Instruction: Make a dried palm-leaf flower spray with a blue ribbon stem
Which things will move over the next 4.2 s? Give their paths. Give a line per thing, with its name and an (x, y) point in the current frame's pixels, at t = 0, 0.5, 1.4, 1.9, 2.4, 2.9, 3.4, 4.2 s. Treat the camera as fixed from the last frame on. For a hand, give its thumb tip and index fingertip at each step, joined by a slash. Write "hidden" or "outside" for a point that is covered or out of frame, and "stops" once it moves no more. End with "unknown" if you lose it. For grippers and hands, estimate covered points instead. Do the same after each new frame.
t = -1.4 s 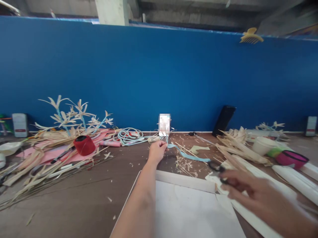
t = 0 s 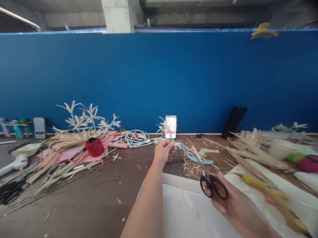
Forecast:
palm-leaf flower spray with blue stem: (166, 130) (166, 131) (166, 132) (167, 132) (170, 132) stops
light blue ribbon strip: (191, 157) (189, 157) (181, 148) (181, 149) (182, 151) stops
black-handled scissors: (207, 176) (196, 175) (186, 160) (189, 161) (190, 161) (188, 160) (187, 160) (184, 159)
right hand: (217, 174)/(204, 171) (197, 176)/(191, 170) (186, 163)/(182, 159) (191, 158)/(184, 158) (193, 159)/(185, 158) (191, 160)/(184, 159) (190, 159)/(183, 158) (184, 162)/(182, 157)

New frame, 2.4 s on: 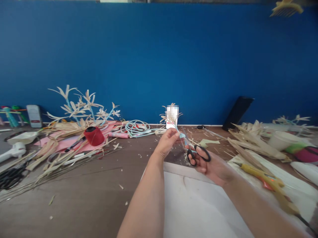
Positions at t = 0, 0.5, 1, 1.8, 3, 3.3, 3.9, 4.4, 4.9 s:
black-handled scissors: (194, 150) (191, 149) (190, 149) (187, 149) (186, 148) (186, 149) (185, 148) (187, 150) (188, 149)
right hand: (196, 149)/(188, 147) (194, 149)/(186, 148) (194, 148)/(185, 148) (187, 151)/(184, 147) (185, 151)/(184, 156) (185, 152)/(182, 150) (183, 150)/(183, 155) (184, 151)/(187, 159) (185, 149)/(183, 154)

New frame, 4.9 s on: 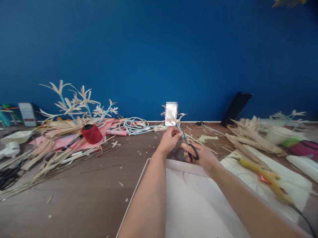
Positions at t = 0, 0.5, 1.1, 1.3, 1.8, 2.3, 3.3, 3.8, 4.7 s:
palm-leaf flower spray with blue stem: (174, 120) (175, 121) (176, 121) (176, 121) (174, 121) (174, 121) (162, 118) (165, 117) (161, 121)
light blue ribbon strip: (185, 138) (185, 138) (185, 138) (185, 138) (185, 139) (190, 144) (182, 142) (180, 144) (223, 124)
black-handled scissors: (188, 145) (189, 144) (188, 144) (189, 144) (195, 141) (205, 148) (194, 154) (192, 156) (192, 156)
left hand: (183, 133)/(179, 133) (182, 134)/(179, 133) (183, 134)/(180, 135) (183, 135)/(180, 134) (182, 133)/(179, 133) (180, 134)/(178, 134) (171, 126)/(169, 127) (175, 128)/(172, 129) (176, 128)/(174, 128)
right hand: (185, 145)/(183, 150) (184, 143)/(183, 149) (184, 142)/(183, 148) (184, 141)/(184, 148) (188, 140)/(188, 141) (202, 149)/(211, 150) (197, 159)/(198, 155) (181, 136)/(181, 137) (181, 127)/(178, 136)

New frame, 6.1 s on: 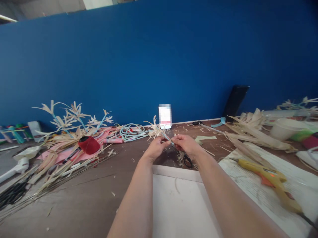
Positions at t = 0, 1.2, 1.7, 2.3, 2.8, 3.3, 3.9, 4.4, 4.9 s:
palm-leaf flower spray with blue stem: (158, 130) (154, 127) (154, 127) (155, 128) (153, 127) (153, 129) (154, 124) (155, 124) (157, 122)
left hand: (171, 141)/(171, 141) (166, 138)/(164, 139) (166, 138)/(164, 140) (166, 139)/(164, 140) (165, 138)/(164, 139) (164, 138)/(163, 138) (165, 134)/(166, 133) (165, 133)/(166, 134) (165, 134)/(165, 136)
right hand: (171, 139)/(172, 142) (172, 133)/(170, 136) (169, 138)/(168, 138) (169, 140)/(169, 142) (169, 140)/(169, 140) (169, 140)/(167, 139) stops

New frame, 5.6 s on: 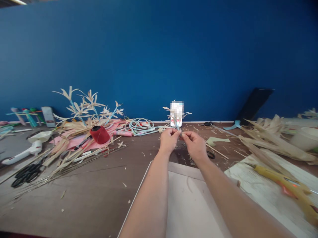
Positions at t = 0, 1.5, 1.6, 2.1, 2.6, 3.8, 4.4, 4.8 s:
yellow hot glue gun: (286, 182) (286, 182) (286, 182) (286, 182) (286, 182) (291, 185) (274, 166) (249, 155)
left hand: (180, 131)/(180, 134) (181, 133)/(183, 136) (181, 134)/(182, 136) (181, 135)/(182, 136) (181, 134)/(181, 136) (184, 137)/(183, 138) stops
right hand: (183, 134)/(182, 135) (183, 133)/(184, 133) (183, 133)/(183, 133) (183, 133)/(183, 133) (184, 132)/(183, 133) (291, 200)/(307, 208) (286, 188)/(281, 183) unknown

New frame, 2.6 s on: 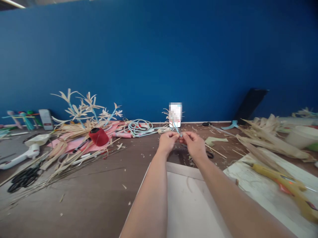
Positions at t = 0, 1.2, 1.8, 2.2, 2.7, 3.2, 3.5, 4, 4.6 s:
palm-leaf flower spray with blue stem: (173, 122) (178, 123) (177, 122) (177, 122) (181, 123) (182, 122) stops
yellow hot glue gun: (283, 180) (286, 182) (269, 164) (246, 154) (220, 143) (216, 143) stops
left hand: (180, 135)/(180, 136) (182, 137)/(181, 138) (182, 137)/(182, 140) (182, 137)/(182, 138) (184, 137)/(183, 139) stops
right hand: (183, 133)/(181, 133) (288, 197)/(303, 205) (282, 185)/(277, 181) unknown

